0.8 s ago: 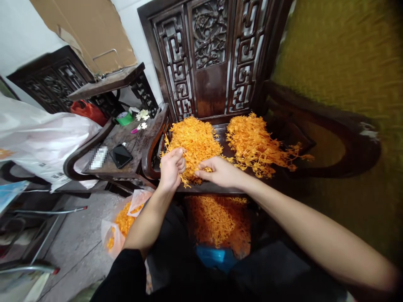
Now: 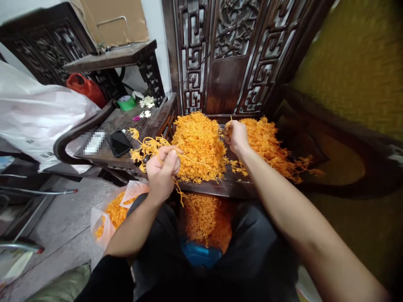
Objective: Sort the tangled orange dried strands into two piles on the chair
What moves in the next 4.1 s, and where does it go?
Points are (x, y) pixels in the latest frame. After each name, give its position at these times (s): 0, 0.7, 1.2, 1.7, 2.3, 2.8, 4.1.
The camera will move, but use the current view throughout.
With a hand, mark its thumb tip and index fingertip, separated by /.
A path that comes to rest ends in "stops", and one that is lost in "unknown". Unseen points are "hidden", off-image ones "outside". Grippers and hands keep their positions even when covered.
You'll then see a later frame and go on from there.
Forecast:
bunch of orange strands: (154, 151) (136, 154) (146, 147) (162, 155) (140, 145) (152, 148) (174, 165)
left hand: (177, 150)/(182, 153) (170, 145)/(158, 144) (187, 153)/(173, 149) (194, 164)/(190, 158) (176, 145)/(171, 143) (178, 153)/(169, 155) (204, 177)/(195, 174)
right hand: (225, 123)/(229, 131) (184, 137)/(194, 144) (183, 159)/(191, 164) (194, 165)/(204, 165) (200, 166)/(203, 170) (189, 134)/(192, 125) (217, 188)/(221, 186)

